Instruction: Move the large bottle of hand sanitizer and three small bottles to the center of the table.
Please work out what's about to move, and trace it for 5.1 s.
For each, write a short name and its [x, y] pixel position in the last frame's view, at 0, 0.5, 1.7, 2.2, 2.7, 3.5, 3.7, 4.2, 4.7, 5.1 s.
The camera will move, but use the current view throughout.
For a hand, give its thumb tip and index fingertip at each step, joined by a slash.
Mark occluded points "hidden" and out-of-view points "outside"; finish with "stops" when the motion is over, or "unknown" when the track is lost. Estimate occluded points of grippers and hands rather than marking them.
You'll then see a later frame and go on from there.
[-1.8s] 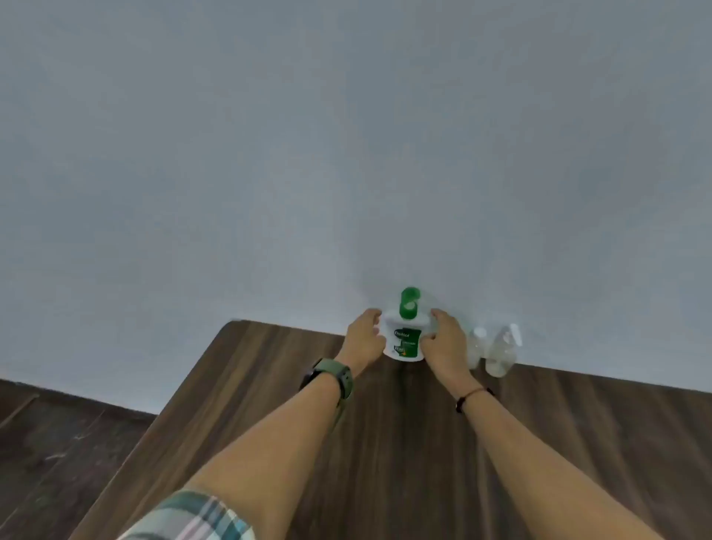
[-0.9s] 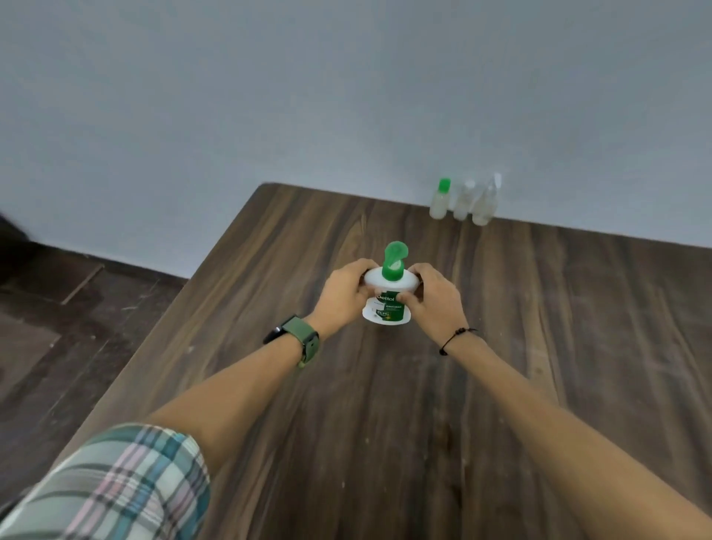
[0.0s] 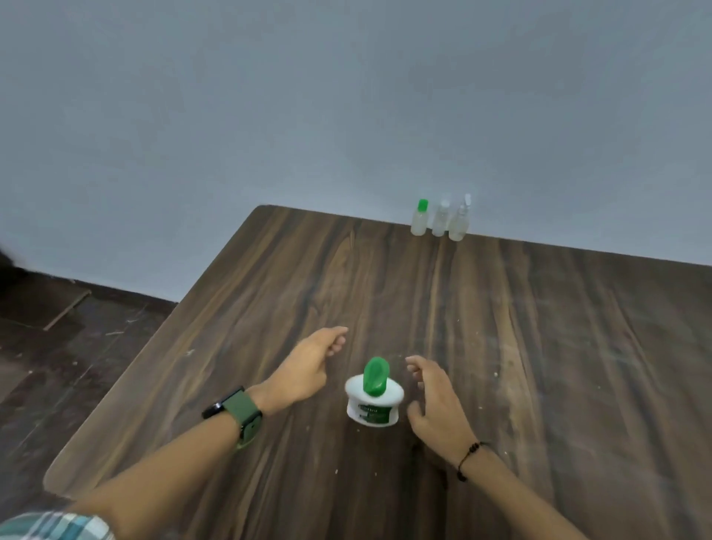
small bottle with green cap: [419, 218] [419, 218] [446, 322] [462, 412] [463, 422] stops
small clear rounded pump bottle: [458, 225] [458, 225] [458, 225] [458, 225] [458, 225] [458, 225] [460, 226] [475, 247] [521, 405] [511, 433]
white pump head with tube: [465, 204] [465, 204] [465, 204] [465, 204] [465, 204] [465, 204] [466, 204] [486, 226] [536, 389] [525, 414]
left hand: [312, 363]/[342, 327] [404, 234]/[408, 221] [435, 322]/[434, 319] [450, 419]/[455, 408] [442, 409]/[440, 389] [450, 228]/[450, 219] [455, 229]/[458, 218] [470, 245]/[469, 237] [522, 428]/[508, 394] [508, 459]/[499, 425]
right hand: [412, 402]/[404, 360] [418, 237]/[423, 224] [452, 338]/[454, 321] [471, 432]/[466, 411] [493, 442]/[493, 397] [476, 240]/[480, 228] [462, 225]/[465, 219] [478, 249]/[477, 248] [525, 414]/[512, 400] [523, 438]/[508, 424]

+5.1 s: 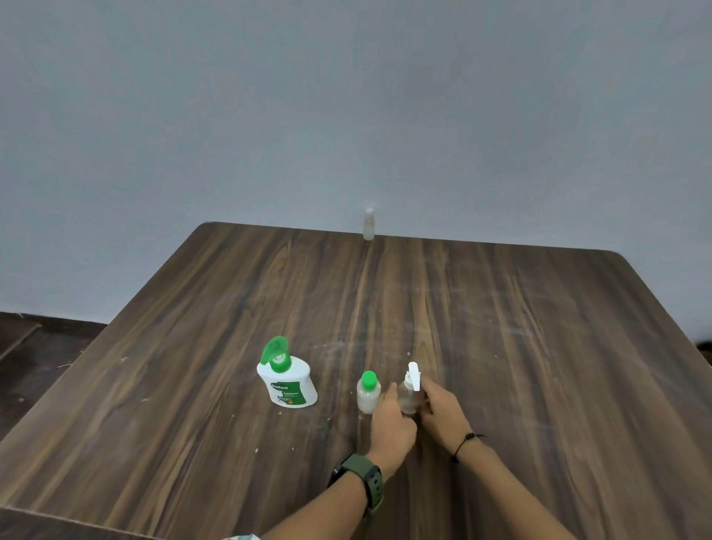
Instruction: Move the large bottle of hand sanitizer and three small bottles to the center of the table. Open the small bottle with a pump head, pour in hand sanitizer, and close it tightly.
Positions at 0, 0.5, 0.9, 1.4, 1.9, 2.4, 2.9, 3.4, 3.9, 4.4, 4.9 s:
small clear bottle with white cap: [368, 225] [368, 225] [368, 225] [368, 225] [376, 228] [460, 280] [465, 410] [459, 422] [465, 417] stops
left hand: [403, 419]/[401, 393] [395, 412]/[410, 404] [373, 273]/[387, 262] [349, 221]/[352, 231] [370, 234]/[380, 228] [447, 280]/[454, 288] [466, 423]/[478, 424] [438, 460]/[450, 415] [425, 474]/[427, 424] [391, 451]/[402, 407] [421, 375]/[435, 389]
right hand: [417, 400]/[407, 390] [440, 401]/[425, 375] [415, 293]/[408, 274] [378, 236]/[381, 225] [379, 237]/[378, 233] [450, 293]/[457, 283] [456, 428]/[467, 422] [458, 439]/[460, 438] [463, 460]/[481, 431] [419, 429]/[425, 397] [416, 387]/[411, 359]

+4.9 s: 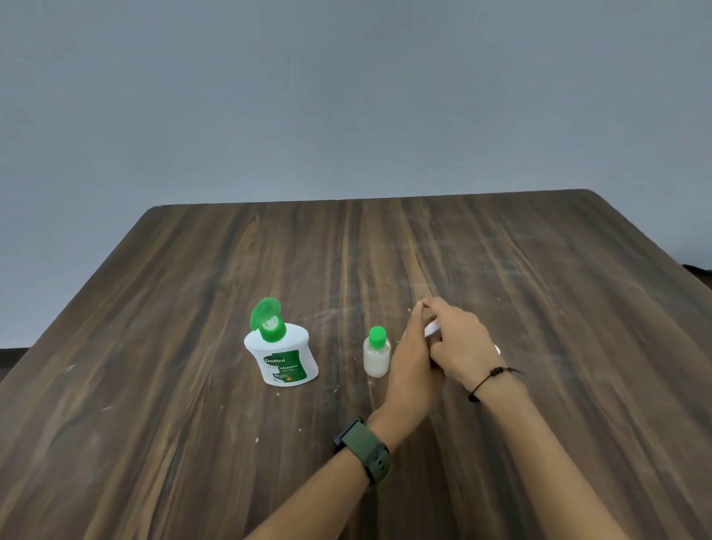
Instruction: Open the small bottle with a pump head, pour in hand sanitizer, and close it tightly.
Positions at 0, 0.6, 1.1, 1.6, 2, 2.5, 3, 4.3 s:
large white Dettol bottle with green pump: [281, 355] [281, 355] [281, 355] [281, 355] [281, 355] [286, 358] [283, 361] [321, 411]
small clear rounded pump bottle: [429, 350] [406, 382] [380, 391] [329, 390] [268, 379] [260, 330] [263, 323] [281, 374]
white pump head with tube: [433, 327] [409, 380] [375, 417] [407, 406] [362, 451] stops
left hand: [439, 317]/[455, 331] [415, 397]/[414, 369] [407, 416]/[403, 395] [349, 416]/[343, 406] [287, 402]/[267, 386] [276, 339]/[256, 340] [271, 344]/[259, 339] [258, 357]/[276, 411]
right hand: [432, 334]/[421, 307] [383, 391]/[397, 366] [380, 418]/[382, 395] [412, 387]/[412, 398] [331, 361]/[341, 360] [244, 302]/[239, 320] [247, 297]/[244, 324] [299, 349]/[307, 379]

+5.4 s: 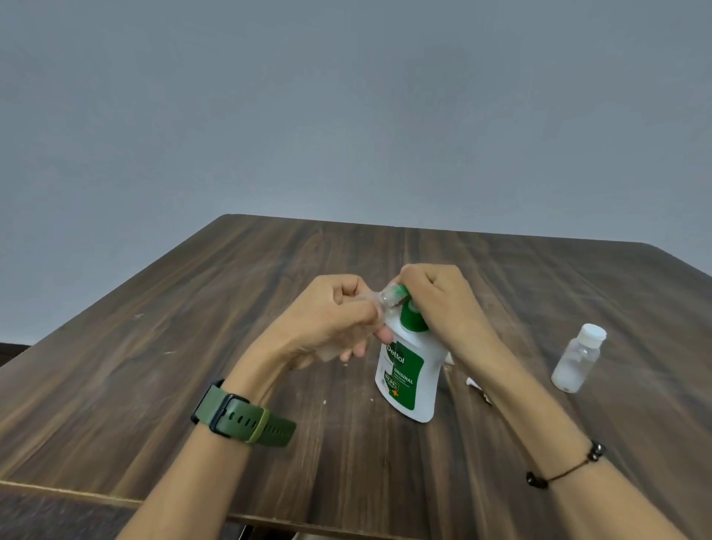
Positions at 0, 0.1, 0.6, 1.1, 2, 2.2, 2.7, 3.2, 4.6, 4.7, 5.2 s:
small clear rounded pump bottle: [365, 311] [363, 313] [356, 313] [359, 312] [358, 315] [359, 314] [358, 316] [358, 317] [362, 315] [358, 322] [359, 324]
left hand: [378, 318]/[375, 316] [388, 320]/[382, 316] [372, 275]/[359, 300] [345, 263]/[338, 314] [343, 260]/[336, 314] [343, 263]/[336, 314] [341, 264]/[333, 319] [339, 266]/[334, 318] [340, 269]/[343, 321] [338, 270]/[337, 322] [338, 273]/[341, 328]

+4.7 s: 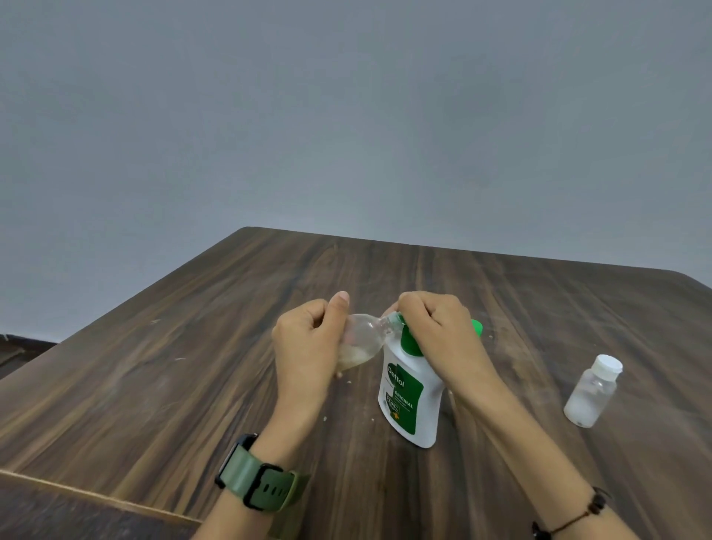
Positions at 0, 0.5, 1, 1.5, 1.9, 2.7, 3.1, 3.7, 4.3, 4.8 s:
right hand: [404, 301]/[412, 331] [405, 297]/[405, 327] [402, 299]/[407, 327] [404, 300]/[406, 330] [403, 302]/[406, 327] [408, 298]/[405, 326] [405, 300]/[406, 326] [403, 298]/[395, 324] [409, 293]/[389, 318] [409, 292]/[388, 319]

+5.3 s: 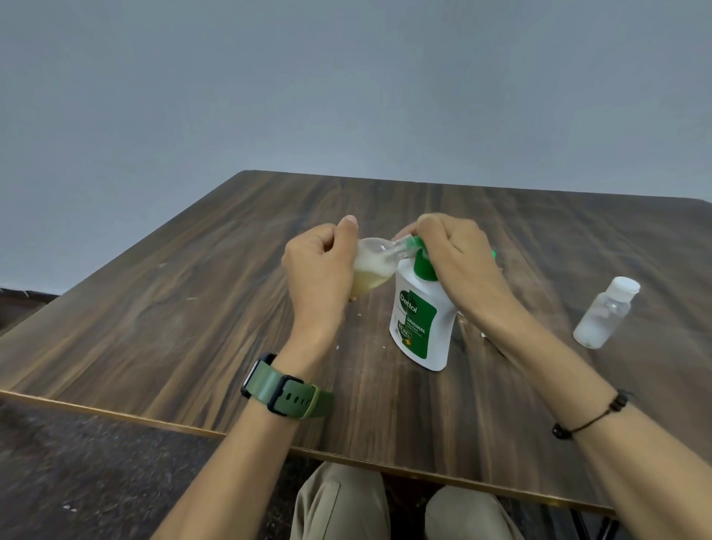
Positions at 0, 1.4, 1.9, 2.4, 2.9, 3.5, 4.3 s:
left hand: [349, 216]/[348, 267] [347, 221]/[350, 270] [347, 221]/[347, 268] [346, 221]/[345, 271] [349, 231]/[353, 279] [350, 233]/[355, 280] [349, 241]/[365, 279]

